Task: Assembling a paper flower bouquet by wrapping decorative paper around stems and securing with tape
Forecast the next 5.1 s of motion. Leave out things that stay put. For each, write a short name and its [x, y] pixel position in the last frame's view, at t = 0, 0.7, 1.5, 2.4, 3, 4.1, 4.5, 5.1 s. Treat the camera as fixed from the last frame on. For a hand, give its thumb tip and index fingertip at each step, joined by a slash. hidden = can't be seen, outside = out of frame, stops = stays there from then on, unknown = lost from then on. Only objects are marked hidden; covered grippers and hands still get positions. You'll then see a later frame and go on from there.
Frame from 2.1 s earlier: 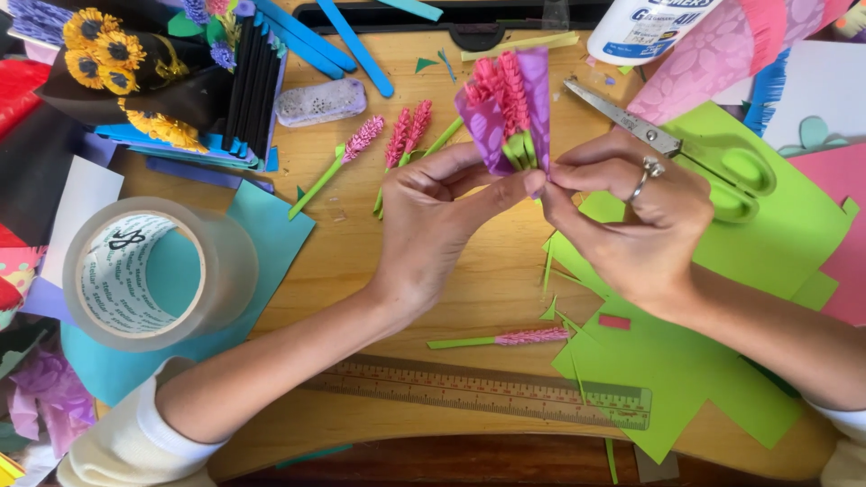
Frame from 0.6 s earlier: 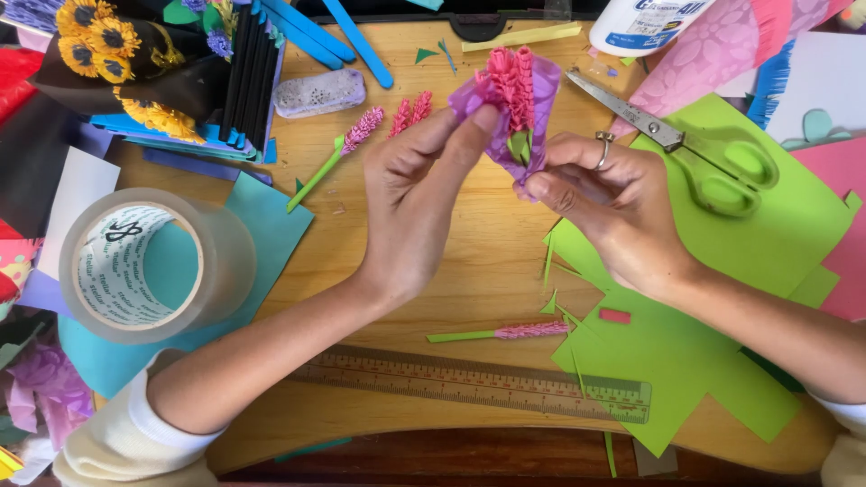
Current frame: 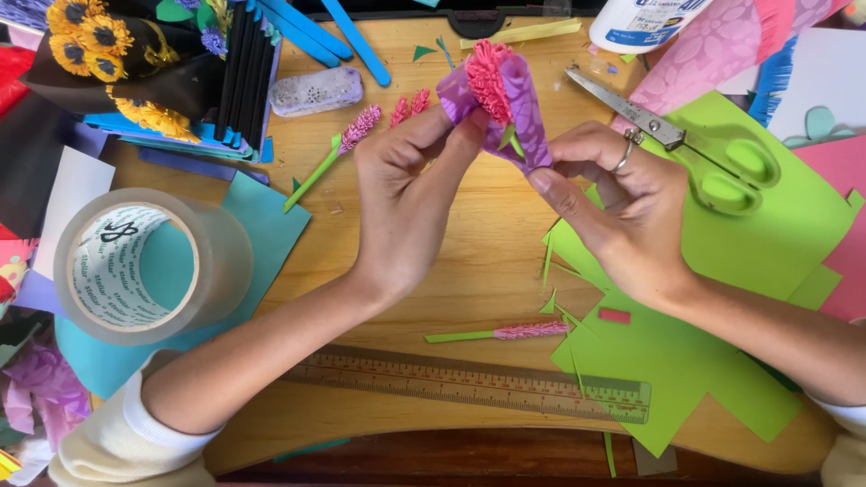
purple patterned wrapping paper: [498, 108] [543, 86] [524, 77] [498, 62] [487, 274] [488, 289] [426, 252] [426, 270]
clear tape roll: [154, 266] [154, 266] [154, 266] [154, 266] [154, 266] [154, 266] [154, 266] [172, 273]
pink paper flower with green stem: [490, 92] [516, 100] [519, 104] [502, 187] stops
pink paper flower with green stem: hidden [532, 94] [523, 97] [563, 170] stops
pink paper flower with green stem: hidden [558, 87] [544, 97] [554, 144] [558, 175] stops
pink paper flower with green stem: hidden [523, 91] [521, 91] [507, 120] hidden [516, 295] stops
left hand: [482, 116]/[510, 133] [546, 179]/[568, 171] [513, 163]/[531, 133] [486, 114]/[490, 100] [486, 292]/[473, 276] [399, 343]/[400, 347] [192, 342]/[158, 282] [129, 347]/[213, 200]
right hand: [534, 177]/[536, 159] [554, 179]/[549, 164] [534, 165]/[550, 146] [607, 124]/[593, 95] [617, 215]/[610, 192] [550, 299]/[542, 303] [479, 276]/[471, 268] [532, 307]/[482, 247]

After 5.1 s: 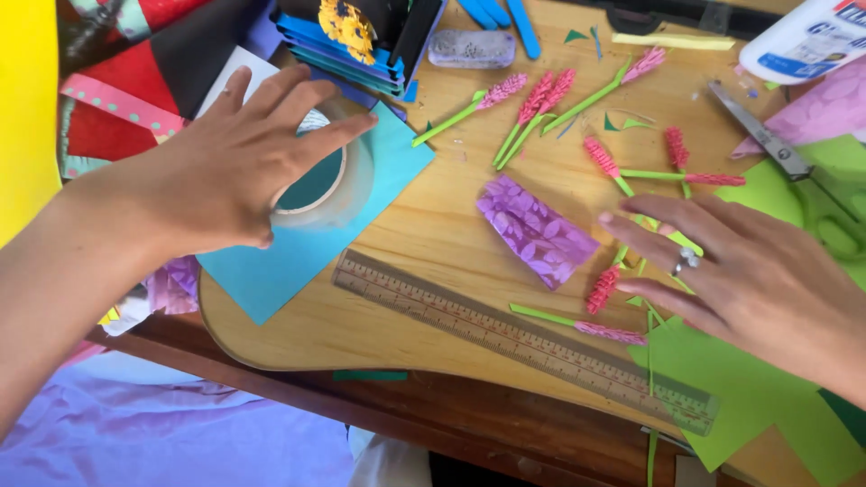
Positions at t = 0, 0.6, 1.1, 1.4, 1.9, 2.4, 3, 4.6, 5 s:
clear tape roll: [314, 176] [528, 296] outside outside outside outside outside outside outside
green-handled scissors: [805, 173] [805, 173] [805, 173] [805, 173] [805, 173] [805, 173] [805, 173] outside outside
left hand: [250, 235]/[367, 120] [514, 383]/[508, 179] outside/[579, 473] outside outside outside outside outside outside
right hand: [631, 291]/[607, 219] [570, 411]/[610, 308] outside outside outside outside outside outside/[807, 469] outside/[804, 444]

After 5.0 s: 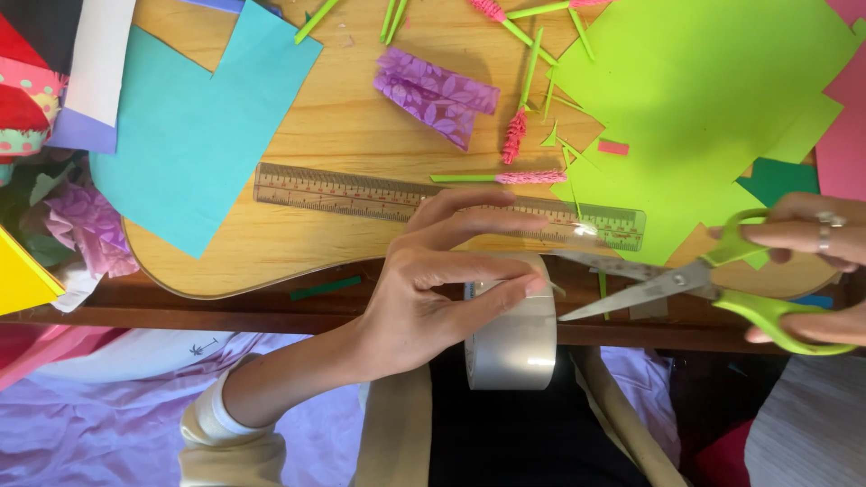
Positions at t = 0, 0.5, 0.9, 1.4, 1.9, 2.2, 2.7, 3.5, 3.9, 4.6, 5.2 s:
clear tape roll: [511, 325] [512, 328] [510, 326] [512, 322] [511, 315] [509, 312] [510, 311] [499, 295] [506, 322] [176, 128] [210, 95]
green-handled scissors: [706, 277] [638, 278] [636, 277] [639, 280] [627, 268] [609, 268] [603, 276] [598, 284] [756, 62] [758, 23] outside
piece of clear tape: hidden hidden hidden hidden hidden hidden hidden [506, 183] [477, 258] [231, 36] outside
left hand: [533, 282]/[543, 278] [535, 289]/[543, 278] [517, 282]/[541, 285] [518, 339]/[538, 264] [521, 335]/[536, 264] [519, 337]/[536, 261] [519, 334]/[534, 259] [518, 332]/[511, 158] [491, 395]/[498, 240] [202, 220]/[219, 16] [444, 189]/outside
right hand: [762, 335]/[731, 228] [703, 325]/[666, 239] [706, 323]/[669, 237] [714, 300]/[686, 250] [697, 310]/[677, 234] [688, 308]/[655, 229] [687, 300]/[645, 245] [689, 325]/[640, 240] [791, 112]/[801, 74] [799, 58]/[796, 24] [517, 27]/outside

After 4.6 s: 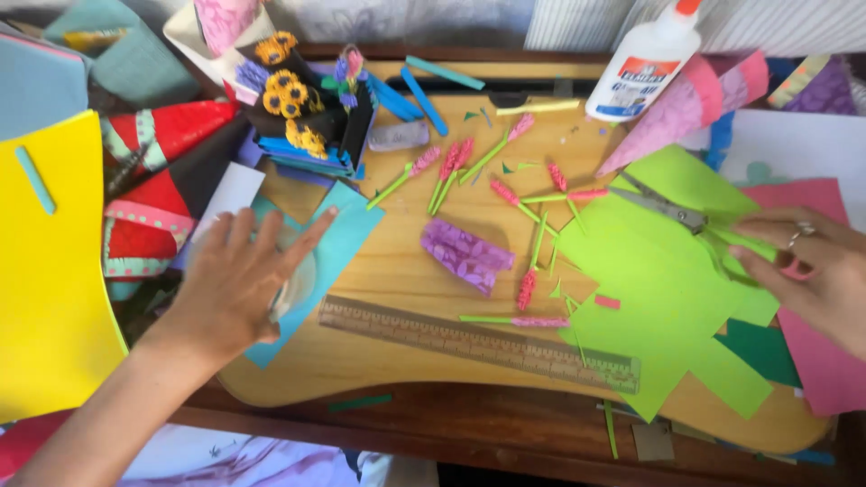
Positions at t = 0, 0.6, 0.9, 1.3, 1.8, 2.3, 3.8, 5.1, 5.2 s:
purple patterned wrapping paper: [467, 253] [467, 253] [467, 253] [467, 253] [467, 253] [467, 253] [549, 291] [583, 216] [583, 214]
clear tape roll: [277, 271] [305, 248] stops
green-handled scissors: [706, 225] [659, 203] stops
piece of clear tape: [329, 214] [522, 251] [516, 274] [535, 249] [574, 224] [513, 226] [605, 259] [615, 124] [616, 122]
left hand: [277, 338]/[328, 208] [480, 368]/[526, 253] [483, 290]/[489, 204] [528, 293]/[525, 254] [475, 285]/[474, 290] [210, 376]/[234, 354] [521, 294]/[538, 282] [454, 252]/[463, 247] [442, 262]/[448, 259]
right hand: [741, 251]/[735, 227] [525, 261]/[525, 246] [537, 261]/[543, 257] [555, 249]/[567, 242] [593, 225]/[600, 216] [536, 260]/[518, 217] [629, 259]/[621, 229] [615, 193]/[637, 117] [614, 193]/[634, 116]

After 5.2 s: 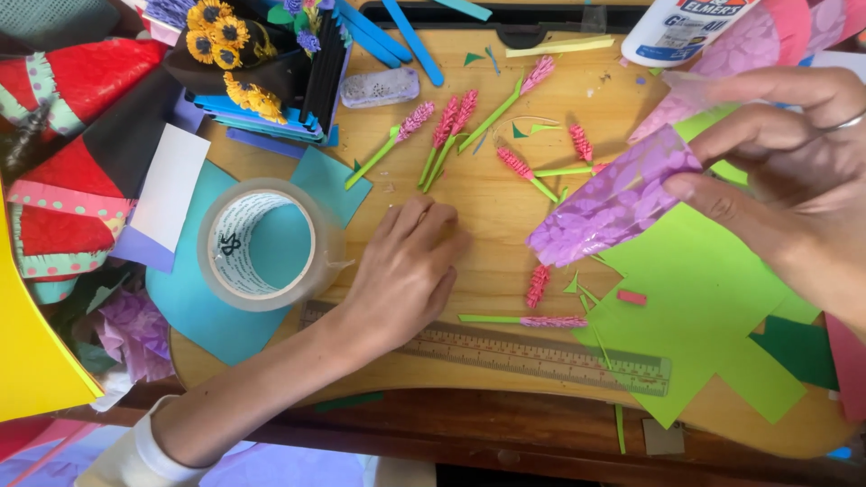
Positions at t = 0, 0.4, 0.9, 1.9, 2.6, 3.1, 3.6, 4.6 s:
purple patterned wrapping paper: [614, 199] [609, 201] [612, 208] [600, 215] [594, 218] [588, 240] [576, 214] [561, 236]
piece of clear tape: [686, 88] [675, 88] [670, 103] [654, 117] [643, 124] [633, 132] [643, 79] [608, 272]
left hand: [439, 260]/[447, 259] [439, 258]/[443, 271] [451, 253]/[451, 271] [468, 262]/[465, 260] [463, 265]/[457, 235] [499, 243]/[514, 193] [553, 283]/[559, 223] [559, 257]/[571, 240]
right hand: [670, 187]/[715, 81] [660, 189]/[697, 85] [665, 197]/[699, 98] [649, 203]/[674, 108] [644, 207]/[662, 118] [637, 235]/[653, 126] [627, 215]/[667, 94] [630, 271]/[618, 268]

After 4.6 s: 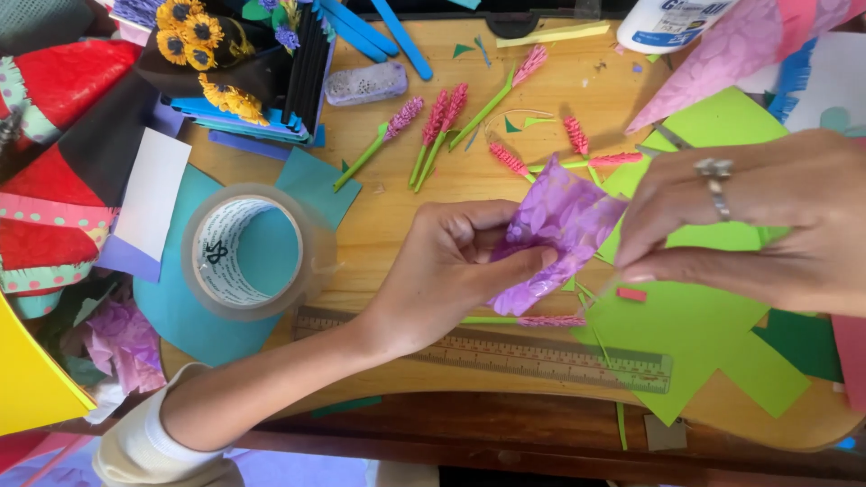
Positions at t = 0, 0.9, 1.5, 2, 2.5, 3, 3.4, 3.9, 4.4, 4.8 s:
purple patterned wrapping paper: [558, 233] [549, 242] [546, 243] [545, 261] [550, 263] [540, 241] [540, 214] [543, 212] [533, 217] [526, 204]
piece of clear tape: [606, 275] [574, 251] [583, 272] [564, 276] [560, 276] [542, 263] [546, 224] hidden hidden hidden
left hand: [554, 259]/[567, 240] [566, 284]/[579, 244] [551, 286]/[569, 245] [562, 301]/[578, 268] [564, 302]/[581, 270] [559, 263]/[568, 265] [543, 241]/[552, 211] [540, 238]/[545, 233] [540, 242]/[554, 224] [544, 237]/[540, 223]
right hand: [629, 273]/[616, 270] [579, 247]/[585, 230] [597, 279]/[597, 251] [568, 273]/[580, 254] [568, 267]/[587, 251] [552, 260]/[604, 231] [547, 231]/[597, 104] [541, 250]/[538, 170] [551, 207]/[572, 211] [549, 218]/[562, 207]

